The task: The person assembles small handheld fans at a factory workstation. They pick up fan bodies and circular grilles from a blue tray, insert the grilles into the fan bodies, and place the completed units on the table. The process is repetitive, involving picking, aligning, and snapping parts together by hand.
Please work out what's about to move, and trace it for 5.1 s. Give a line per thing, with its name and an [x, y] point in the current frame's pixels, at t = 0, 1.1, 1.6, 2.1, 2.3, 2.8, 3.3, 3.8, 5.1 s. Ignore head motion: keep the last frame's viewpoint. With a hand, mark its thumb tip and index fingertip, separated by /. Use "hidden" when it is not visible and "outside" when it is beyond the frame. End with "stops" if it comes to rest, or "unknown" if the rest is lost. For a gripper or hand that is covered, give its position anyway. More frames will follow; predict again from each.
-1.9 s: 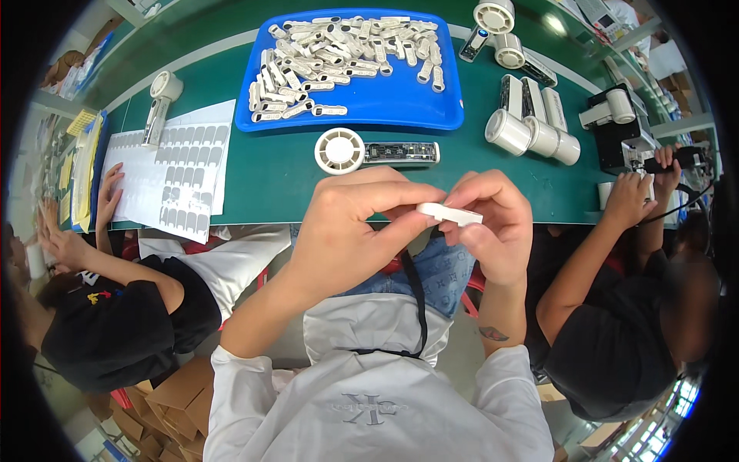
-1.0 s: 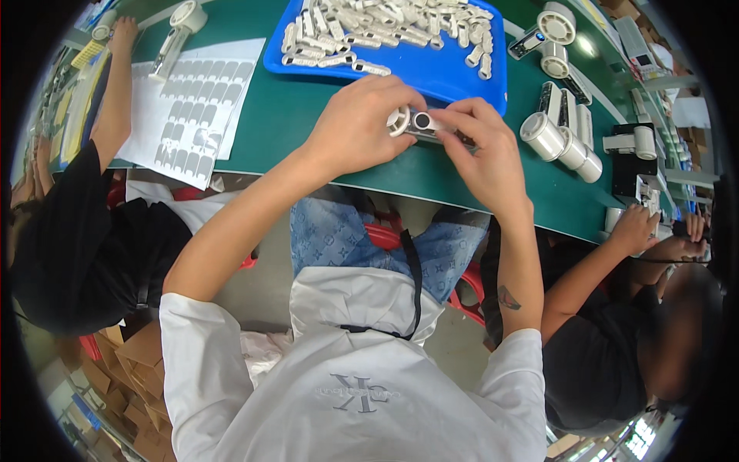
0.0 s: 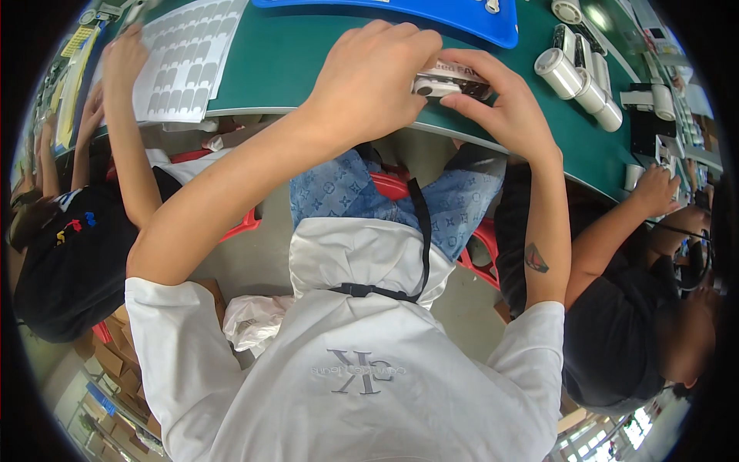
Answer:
white handheld fan: [430, 79] [430, 81] [413, 95] [417, 84] [428, 93] [415, 118] [434, 70] [453, 69] [483, 34]
small white button panel: [436, 87] [443, 92] [427, 110] [443, 103] [471, 116] [480, 149] [499, 138] [517, 138] hidden
left hand: [412, 92]/[418, 63] [428, 85]/[427, 62] [422, 113]/[429, 79] [440, 81]/[434, 45] [442, 77]/[443, 27] [419, 22]/[439, 27] [457, 75]/outside [484, 113]/outside [506, 3]/outside
right hand: [448, 101]/[445, 58] [448, 101]/[443, 59] [446, 119]/[451, 80] [461, 112]/[457, 85] [502, 130]/[464, 115] [549, 234]/[475, 139] [530, 235]/[492, 127] [549, 231]/[502, 125] [424, 63]/[431, 29]

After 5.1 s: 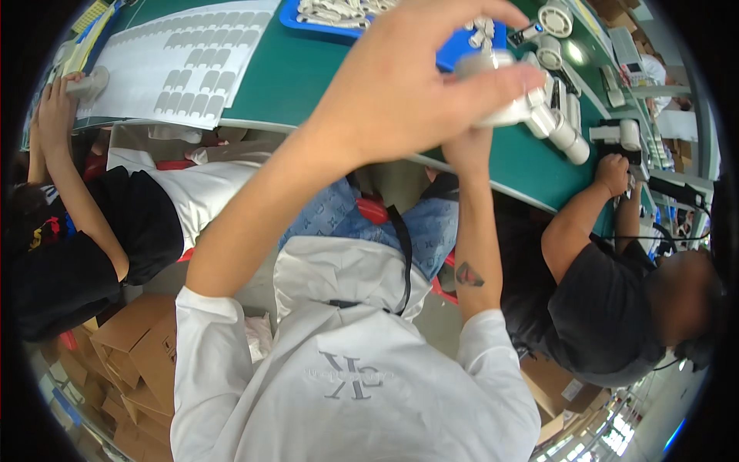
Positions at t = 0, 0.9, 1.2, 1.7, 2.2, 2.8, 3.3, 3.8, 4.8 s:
white handheld fan: [491, 92] [516, 115] [514, 115] [519, 115] [511, 111] [508, 101] outside outside outside
small white button panel: hidden [535, 152] [538, 156] [544, 155] [535, 152] [522, 134] hidden hidden hidden
left hand: [520, 79]/[509, 19] [564, 85]/outside [585, 83]/outside [559, 102]/outside [551, 108]/outside [507, 74]/outside [402, 7]/outside outside outside
right hand: [426, 103]/[436, 73] [480, 208]/[465, 100] [550, 191]/[463, 108] [556, 172]/[465, 113] [544, 152]/[462, 113] [526, 171]/[466, 108] [417, 130]/[434, 52] [474, 215]/[488, 167] [457, 185]/[472, 129]

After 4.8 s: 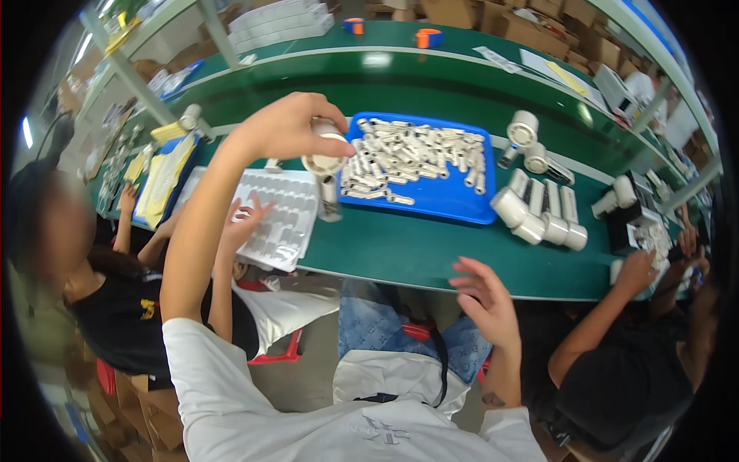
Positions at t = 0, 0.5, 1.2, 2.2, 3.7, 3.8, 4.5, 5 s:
white handheld fan: [327, 167] [453, 226] [380, 221] [425, 120] stops
white handheld fan: [512, 199] [512, 199] [509, 192] [454, 273] [419, 237] [417, 234] [413, 235] [419, 257]
small white button panel: hidden [471, 238] [394, 216] [439, 120] stops
small white button panel: hidden hidden hidden hidden [430, 236] [430, 235] [431, 237] [433, 259]
left hand: [348, 154]/[337, 130] [439, 198]/[435, 186] [374, 242]/[359, 212] [422, 136]/[407, 111] [417, 254]/[426, 223] [416, 249]/[421, 226] [417, 249]/[421, 230] [421, 266]/[423, 246]
right hand: [457, 301]/[463, 258] [464, 260]/[473, 227] [480, 217]/[493, 187] [434, 294]/[435, 243] [439, 237]/[433, 227] [437, 240]/[433, 229] [438, 243]/[434, 231] [441, 265]/[436, 240]

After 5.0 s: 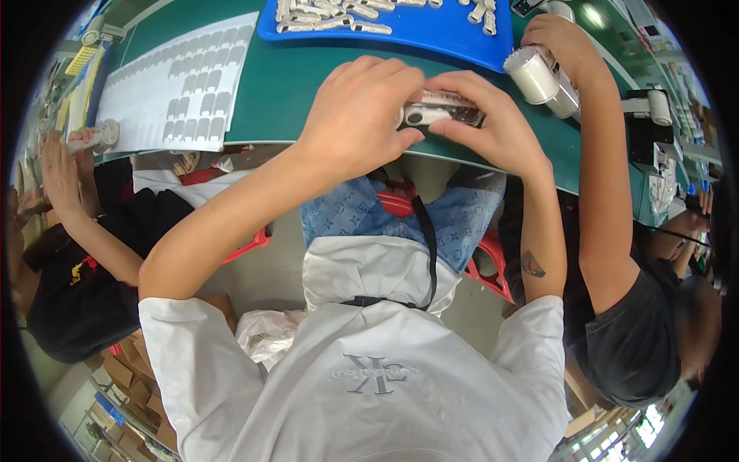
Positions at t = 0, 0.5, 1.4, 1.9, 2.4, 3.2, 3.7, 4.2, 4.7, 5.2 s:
white handheld fan: [416, 110] [417, 121] [394, 51] [192, 3] [185, 2] [174, 14] stops
white handheld fan: [535, 69] [535, 69] [535, 69] [535, 69] [558, 72] [401, 86] [426, 56] [426, 56] [420, 85] [418, 90]
small white button panel: [427, 115] [426, 131] [427, 82] hidden hidden hidden hidden hidden hidden hidden
small white button panel: hidden hidden hidden hidden hidden [343, 14] [515, 151] [469, 107] [441, 86] [433, 89]
left hand: [407, 125]/[412, 96] [412, 129]/[412, 99] [319, 68]/[301, 40] outside outside [345, 17]/[350, 11] [490, 147]/[567, 132] [453, 262]/[533, 222] [405, 102]/[424, 74] [408, 103]/[419, 78]
right hand: [438, 126]/[431, 89] [434, 137]/[428, 94] [426, 88]/[412, 54] [393, 53]/[375, 22] [525, 90]/[565, 47] [348, 109]/[356, 56] [548, 140]/[525, 113] [497, 250]/[502, 192] [444, 96]/[444, 79] [440, 92]/[441, 83]

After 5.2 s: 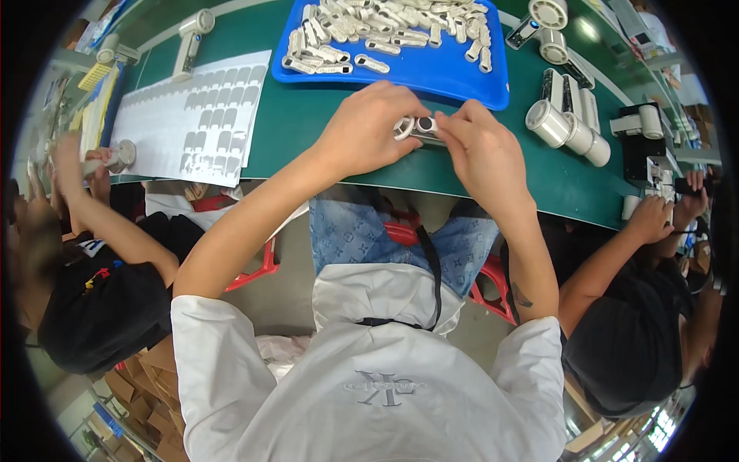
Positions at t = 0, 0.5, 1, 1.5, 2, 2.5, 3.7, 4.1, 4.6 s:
white handheld fan: [420, 128] [429, 170] [429, 163] [428, 166] [428, 159] [385, 84] [229, 4] [247, 13] [243, 12]
white handheld fan: [548, 111] [548, 111] [548, 111] [548, 111] [548, 111] [548, 111] [547, 108] [560, 134] [412, 139]
small white button panel: [434, 126] [438, 180] [439, 171] [438, 173] [441, 168] [419, 109] hidden hidden hidden
left hand: [412, 140]/[421, 116] [417, 174]/[426, 148] [428, 166]/[425, 141] [430, 169]/[433, 143] [424, 166]/[433, 126] [406, 125]/[385, 90] [254, 4]/[235, 16] [258, 30]/[245, 30] [252, 30]/[241, 22]
right hand: [441, 130]/[441, 120] [442, 181]/[437, 141] [443, 173]/[439, 135] [452, 169]/[448, 138] [443, 167]/[443, 134] [438, 111]/[418, 83] [541, 140]/[563, 113] [540, 152]/[562, 112] [387, 162]/[389, 113]

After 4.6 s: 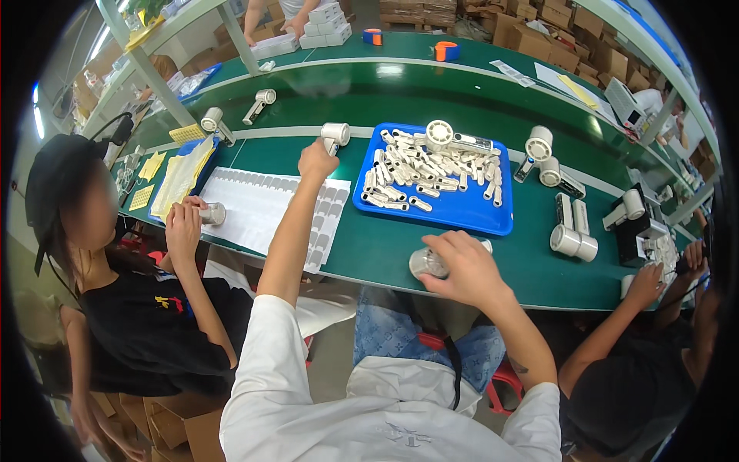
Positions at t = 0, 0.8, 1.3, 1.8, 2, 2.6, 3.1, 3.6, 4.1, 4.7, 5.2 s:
white handheld fan: [445, 259] [443, 249] [443, 248] [450, 266] [454, 270] [435, 249] [443, 252] [442, 253] [447, 282] [449, 275] [446, 268]
small white button panel: hidden [445, 200] [525, 355] [505, 242] [490, 235] [461, 248] [455, 250] [452, 252] [453, 288] [455, 281] [460, 277]
left hand: [333, 157]/[325, 147] [434, 204]/[446, 188] [443, 268]/[457, 231] [451, 253]/[448, 246] [450, 271]/[450, 246] [429, 240]/[423, 227] [438, 263]/[444, 242] [437, 264]/[443, 246] [446, 288]/[448, 269] [452, 278]/[453, 264] [455, 272]/[450, 249]
right hand: [427, 275]/[431, 241] [477, 222]/[470, 212] [523, 360]/[502, 335] [500, 254]/[503, 241] [487, 245]/[494, 235] [466, 254]/[467, 242] [460, 257]/[458, 247] [457, 258]/[456, 249] [458, 294]/[458, 263] [463, 286]/[460, 258] [466, 275]/[465, 256]

